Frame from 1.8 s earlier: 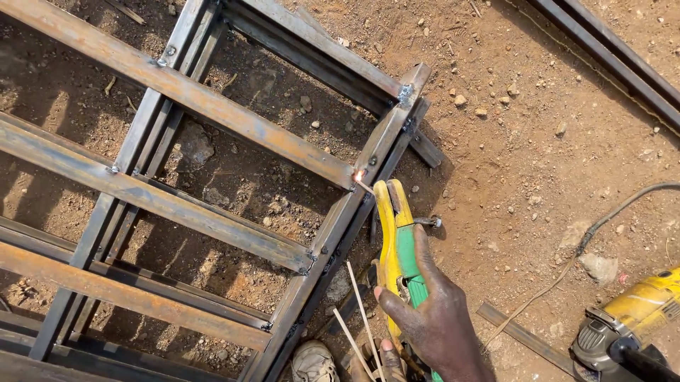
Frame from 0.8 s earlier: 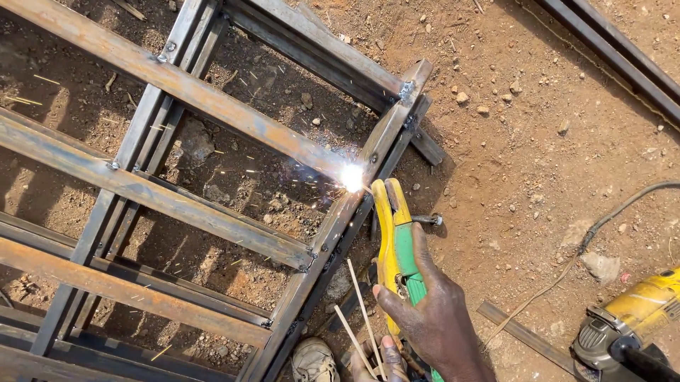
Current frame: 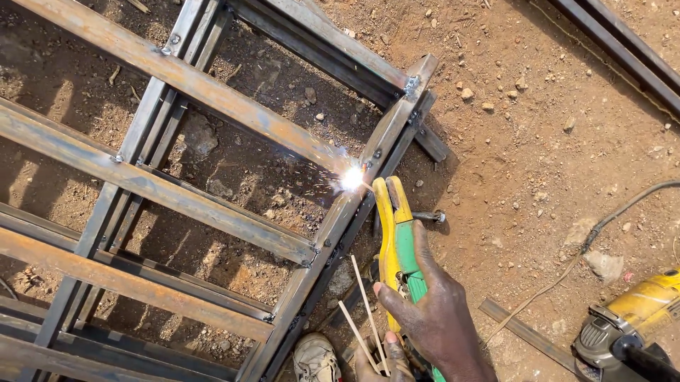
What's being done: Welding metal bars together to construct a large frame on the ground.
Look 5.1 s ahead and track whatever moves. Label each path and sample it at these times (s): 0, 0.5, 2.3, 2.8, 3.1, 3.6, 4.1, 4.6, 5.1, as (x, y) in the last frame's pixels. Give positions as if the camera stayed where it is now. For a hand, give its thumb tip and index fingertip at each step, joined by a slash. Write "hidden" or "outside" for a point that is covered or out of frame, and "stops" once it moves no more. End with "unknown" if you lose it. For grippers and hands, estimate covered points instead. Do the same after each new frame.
yellow and green electrode holder: (401, 257) (405, 253) (413, 244) (407, 244) (406, 249) (367, 327) (360, 343) stops
bunch of spare welding rods: (362, 324) (362, 324) hidden hidden hidden (314, 377) (321, 379) (331, 373) (333, 374)
right hand: (380, 286)/(420, 216) (381, 282)/(427, 213) (389, 260)/(433, 199) (383, 262)/(426, 199) (377, 271)/(428, 206) (353, 358)/(394, 286) (333, 371)/(379, 298) (335, 368)/(373, 296) (334, 370)/(373, 295)

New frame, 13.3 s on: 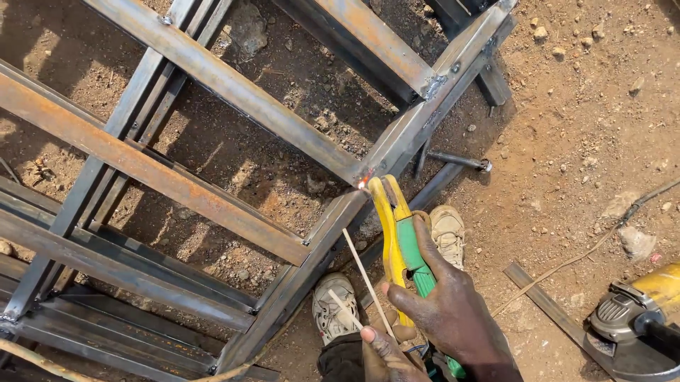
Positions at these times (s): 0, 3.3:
left hand: (370, 325)/(388, 301) (373, 337)/(378, 318)
right hand: (390, 283)/(418, 206) (383, 267)/(417, 200)

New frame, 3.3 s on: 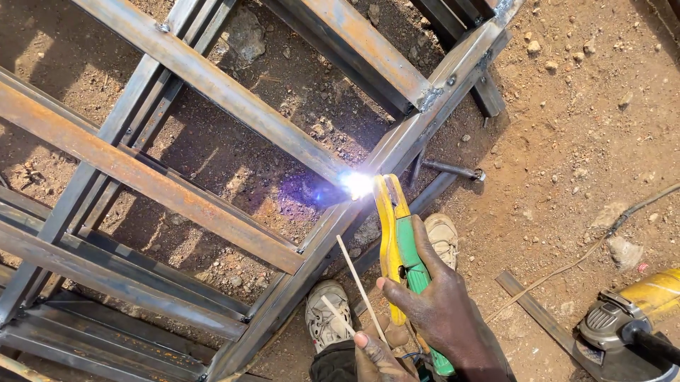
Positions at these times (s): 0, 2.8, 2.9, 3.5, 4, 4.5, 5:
yellow and green electrode holder: (402, 258) (407, 298) (407, 302) (392, 360) (386, 353) (406, 331) (372, 324)
bunch of spare welding rods: (355, 308) (384, 328) (381, 330) (346, 366) (349, 379) (173, 305) (186, 225)
T-shaped metal hammer: (442, 168) (429, 194) (425, 200) (422, 260) (396, 295) (373, 255) (334, 263)
left hand: (368, 346)/(373, 327) (410, 330)/(419, 338) (408, 335)/(423, 349) outside outside (184, 278)/(183, 267) (198, 197)/(203, 212)
right hand: (381, 279)/(415, 211) (437, 223)/(441, 215) (424, 229)/(430, 209) (409, 310)/(416, 289) (390, 324)/(390, 301) (390, 286)/(389, 257) (357, 283)/(360, 255)

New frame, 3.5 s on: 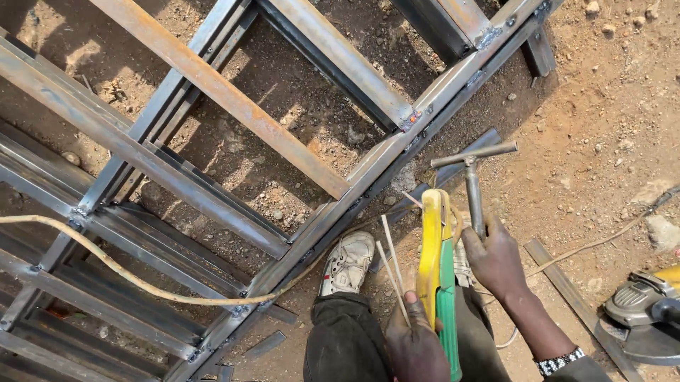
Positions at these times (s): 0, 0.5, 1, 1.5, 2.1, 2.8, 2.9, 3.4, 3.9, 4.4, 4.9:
yellow and green electrode holder: (439, 271) (423, 285) (454, 248) (421, 240) (422, 247) (424, 243) (423, 244) (459, 260) (451, 269) (404, 246) (384, 245)
bunch of spare welding rods: (394, 274) (386, 304) (245, 200) (253, 143) (260, 156) (261, 150) (261, 150) (264, 150) (266, 147) (272, 145) (273, 148)
T-shaped metal hammer: (473, 189) (448, 205) (430, 165) (396, 171) (392, 178) (396, 177) (396, 176) (434, 179) (433, 159) stops
rusty steel bar: (218, 90) (218, 90) (218, 90) (221, 95) (221, 96) (220, 95) (221, 93) (223, 92) (228, 96) (231, 96) (239, 106)
left hand: (397, 292)/(421, 306) (399, 315)/(417, 319) (256, 178)/(255, 170) (267, 117)/(267, 135) (270, 125)/(267, 132) (272, 127)/(269, 130) (271, 127)/(269, 130) (273, 126)/(270, 131) (275, 124)/(275, 134) (279, 124)/(278, 139) (281, 122)/(278, 139)
right hand: (453, 241)/(458, 229) (439, 239)/(436, 229) (444, 202)/(440, 186) (412, 199)/(412, 182) (411, 203)/(408, 188) (415, 202)/(413, 187) (415, 203)/(413, 187) (455, 219)/(452, 199) (444, 250)/(446, 223) (378, 254)/(412, 227) (374, 242)/(404, 208)

